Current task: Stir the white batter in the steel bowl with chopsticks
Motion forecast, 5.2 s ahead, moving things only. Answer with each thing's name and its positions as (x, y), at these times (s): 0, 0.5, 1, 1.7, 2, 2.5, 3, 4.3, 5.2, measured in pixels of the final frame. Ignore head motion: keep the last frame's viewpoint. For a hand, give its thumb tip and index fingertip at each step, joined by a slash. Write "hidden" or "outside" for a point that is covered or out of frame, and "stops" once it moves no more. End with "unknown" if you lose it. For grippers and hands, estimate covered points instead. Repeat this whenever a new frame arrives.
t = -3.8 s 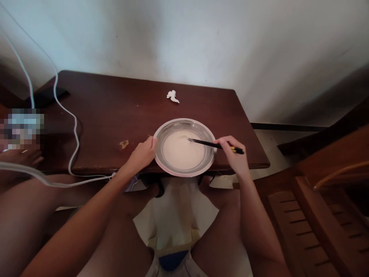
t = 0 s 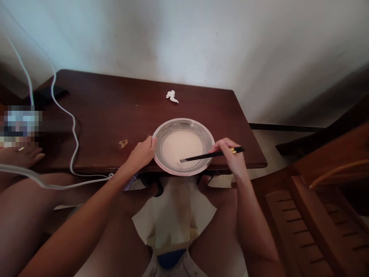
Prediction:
pair of black chopsticks: (212, 155) (208, 151) (216, 146) (215, 146) (206, 148) (221, 149) (207, 154) (203, 150) (215, 146)
right hand: (218, 140)/(213, 148) (217, 142)/(213, 149) (219, 140)/(214, 146) (220, 140)/(215, 147) (215, 143)/(210, 149) (223, 139)/(218, 146) (213, 145)/(209, 151) (211, 145)/(207, 149) (219, 141)/(215, 146)

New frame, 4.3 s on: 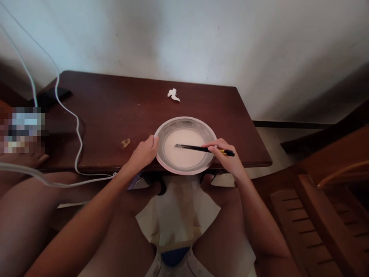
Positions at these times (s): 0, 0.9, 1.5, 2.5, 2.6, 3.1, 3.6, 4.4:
pair of black chopsticks: (205, 149) (218, 145) (215, 153) (225, 148) (221, 153) (208, 151) (212, 146) (208, 147)
right hand: (214, 144)/(210, 148) (223, 140)/(218, 145) (221, 141)/(216, 148) (227, 138)/(221, 146) (224, 139)/(219, 148) (216, 143)/(212, 151) (218, 142)/(213, 147) (215, 144)/(211, 148)

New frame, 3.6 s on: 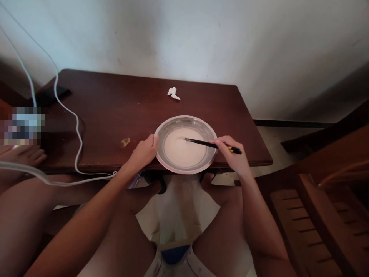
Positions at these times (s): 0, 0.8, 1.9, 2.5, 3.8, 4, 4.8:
pair of black chopsticks: (213, 145) (209, 146) (209, 151) (218, 144) (224, 152) (215, 145) (215, 146)
right hand: (219, 141)/(214, 146) (216, 143)/(211, 147) (216, 142)/(212, 148) (223, 138)/(218, 147) (226, 138)/(219, 145) (220, 141)/(215, 146) (220, 142)/(214, 146)

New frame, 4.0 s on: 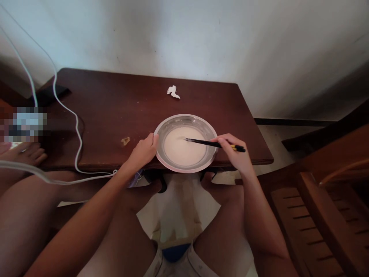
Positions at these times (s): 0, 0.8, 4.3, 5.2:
pair of black chopsticks: (215, 144) (214, 144) (221, 142) (221, 150)

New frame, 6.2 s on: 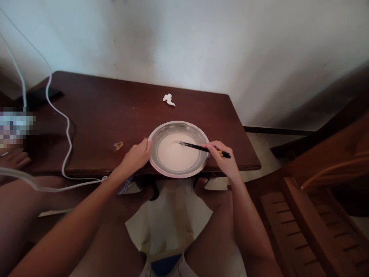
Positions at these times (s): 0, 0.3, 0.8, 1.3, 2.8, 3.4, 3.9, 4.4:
pair of black chopsticks: (205, 149) (200, 153) (208, 148) (216, 153) (218, 158) (209, 150) (226, 157) (213, 157)
right hand: (211, 146)/(206, 151) (208, 147)/(204, 153) (212, 144)/(207, 149) (218, 140)/(212, 147) (221, 143)/(215, 150) (214, 144)/(210, 150) (227, 139)/(221, 149) (216, 141)/(211, 150)

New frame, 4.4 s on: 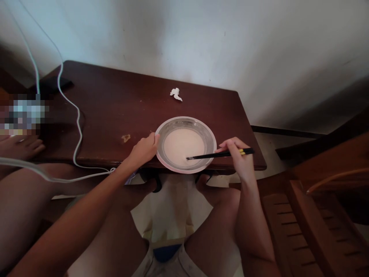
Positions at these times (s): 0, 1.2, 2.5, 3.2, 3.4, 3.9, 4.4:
pair of black chopsticks: (220, 155) (210, 151) (218, 145) (210, 147) (218, 152) (207, 148) (222, 149)
right hand: (225, 139)/(218, 147) (219, 138)/(213, 145) (223, 138)/(217, 145) (217, 142)/(212, 148) (221, 139)/(215, 146) (215, 143)/(210, 147) (224, 138)/(218, 145)

